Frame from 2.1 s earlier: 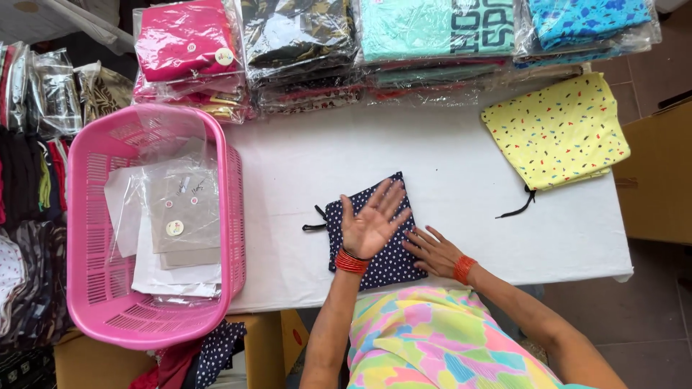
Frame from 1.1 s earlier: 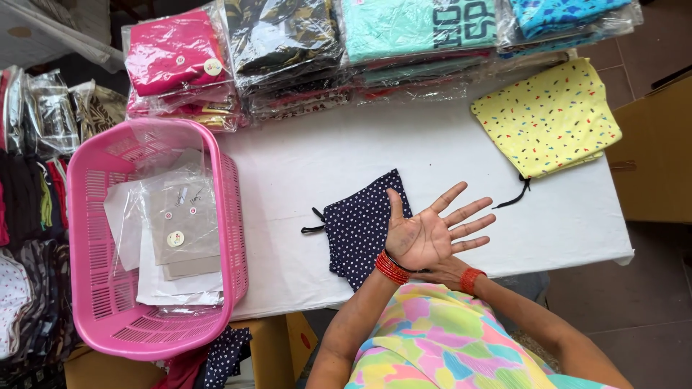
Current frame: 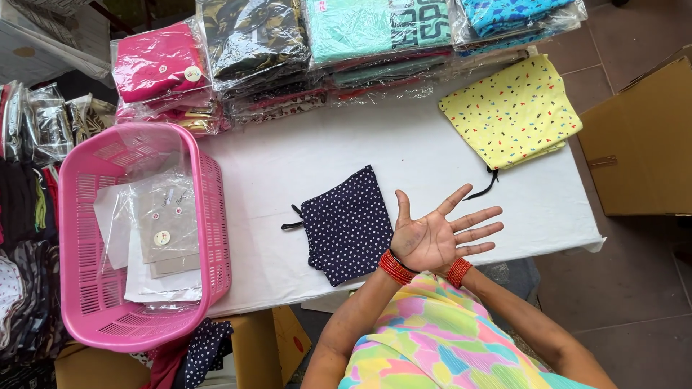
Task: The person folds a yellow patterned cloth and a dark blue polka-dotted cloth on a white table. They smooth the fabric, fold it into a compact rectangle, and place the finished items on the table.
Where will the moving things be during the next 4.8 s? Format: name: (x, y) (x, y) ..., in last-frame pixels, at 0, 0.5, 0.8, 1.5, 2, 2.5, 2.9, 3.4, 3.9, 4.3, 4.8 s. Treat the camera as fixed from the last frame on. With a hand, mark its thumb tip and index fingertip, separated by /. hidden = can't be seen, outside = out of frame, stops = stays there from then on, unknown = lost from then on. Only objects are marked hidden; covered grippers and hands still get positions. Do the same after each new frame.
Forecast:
navy polka-dot drawstring pants: (347, 226) (347, 226) (347, 226) (350, 225) (344, 228) (420, 211) (509, 109) (503, 124) (510, 122) (527, 127) (532, 127)
left hand: (397, 185)/(473, 183) (381, 180)/(453, 176) (358, 182)/(427, 173) (319, 216)/(291, 218) (326, 245)/(313, 244) (384, 193)/(382, 187) (473, 133)/(462, 118) (480, 149)/(462, 146) (490, 138)/(461, 138) (492, 125)/(479, 117) (458, 125)/(464, 128)
right hand: (417, 255)/(414, 233) (410, 249)/(409, 232) (395, 245)/(398, 227) (376, 240)/(387, 229) (368, 242)/(383, 220) (454, 211)/(449, 198) (557, 126)/(569, 96) (547, 126)/(555, 114) (555, 115)/(561, 106) (567, 107)/(574, 100) (538, 142)/(549, 116)

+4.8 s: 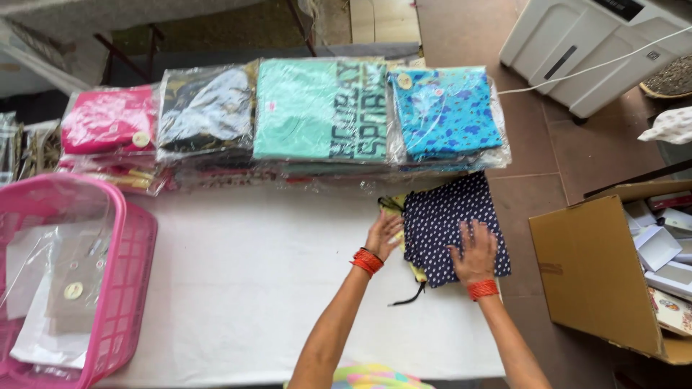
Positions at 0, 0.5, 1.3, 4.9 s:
left hand: (384, 211)/(394, 213) (289, 252)/(364, 246) (234, 274)/(259, 258) unknown
right hand: (452, 244)/(464, 222) (401, 300)/(416, 281) (332, 357)/(359, 313) (133, 321)/(136, 319)

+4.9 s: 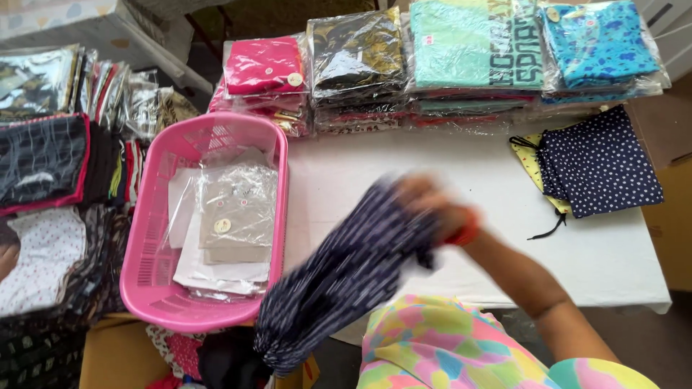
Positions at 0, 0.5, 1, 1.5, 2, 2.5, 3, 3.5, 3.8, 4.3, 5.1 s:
navy polka-dot drawstring pants: (344, 270) (460, 167) (469, 194) (481, 201) (527, 184) (557, 173) (578, 180) (565, 166) (555, 158) (574, 150) (564, 176)
right hand: (402, 213)/(400, 213) (543, 204)/(541, 193) (526, 252)/(526, 243) (517, 213)/(521, 205) (533, 215)/(527, 204) (513, 220)/(530, 210) (588, 162)/(593, 148) (596, 181)/(540, 154) (579, 184)/(525, 154) (519, 207)/(538, 171) (538, 246)/(550, 234)

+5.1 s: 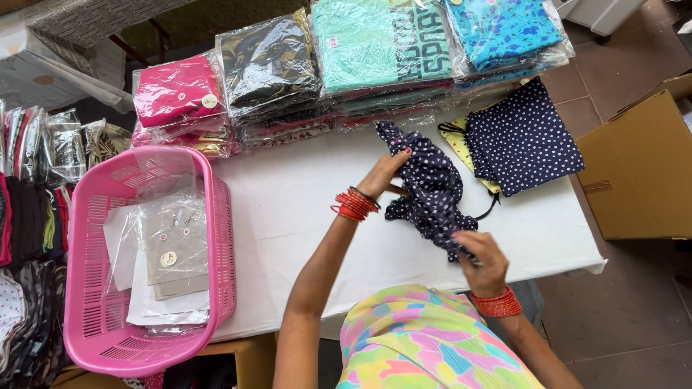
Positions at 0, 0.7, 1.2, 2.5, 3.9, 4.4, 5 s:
navy polka-dot drawstring pants: (430, 192) (423, 204) (432, 205) (380, 131) (371, 164) (337, 170) (384, 206)
left hand: (402, 148)/(418, 154) (423, 196)/(433, 179) (422, 181)/(415, 160) unknown
right hand: (454, 248)/(458, 236) (435, 223)/(435, 209) (428, 179)/(435, 164) (369, 266)/(368, 258) (384, 237)/(383, 216) (532, 200)/(544, 201) (452, 239)/(444, 232)

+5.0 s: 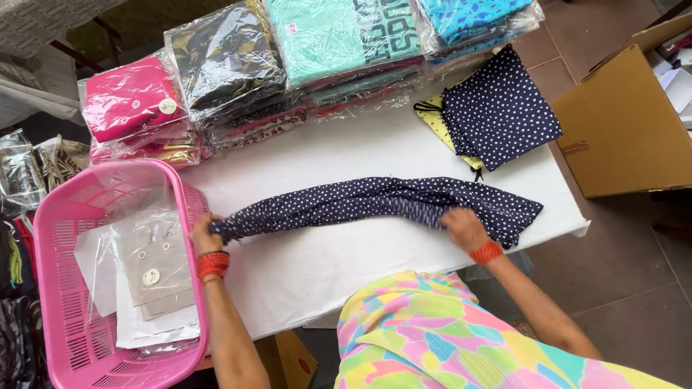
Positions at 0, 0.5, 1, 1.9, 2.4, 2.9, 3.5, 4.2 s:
navy polka-dot drawstring pants: (378, 201) (387, 208) (387, 210) (385, 212) (384, 211) (379, 205) (320, 211) (339, 214)
left hand: (214, 228)/(218, 214) (220, 239)/(219, 228) (233, 265)/(230, 258) (232, 261)/(227, 255) (228, 260)/(225, 255) (218, 242)/(215, 236) (60, 217)/(56, 214) (76, 221)/(79, 212)
right hand: (451, 226)/(443, 221) (474, 216)/(480, 206) (478, 228)/(489, 217) (515, 234)/(511, 229) (494, 240)/(485, 230) (515, 220)/(514, 213) (522, 224)/(525, 217) (565, 217)/(568, 211)

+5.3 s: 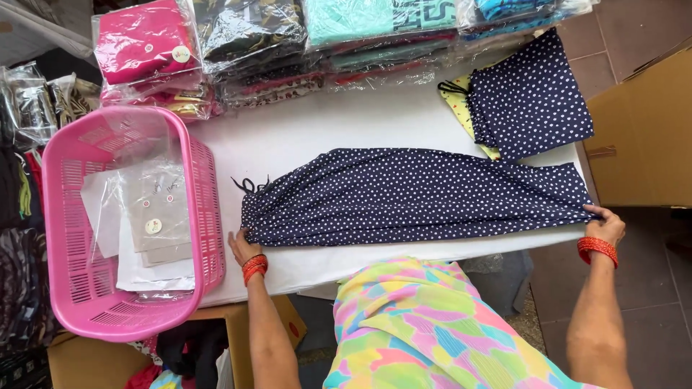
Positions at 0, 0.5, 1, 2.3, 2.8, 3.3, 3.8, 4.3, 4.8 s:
left hand: (250, 244)/(246, 229) (327, 227)/(323, 218) (329, 230)/(328, 221) (362, 220)/(360, 214) (360, 219)/(360, 218) (356, 235)/(361, 233) (358, 241)/(356, 235) (332, 209)/(330, 201) (327, 164)/(334, 156)
right hand: (596, 223)/(587, 205) (584, 213)/(610, 217) (589, 204)/(611, 203) (478, 210)/(491, 210) (486, 189)/(481, 191) (554, 206)/(553, 208) (573, 211)/(572, 217) (582, 207)/(601, 207) (540, 185)/(539, 168)

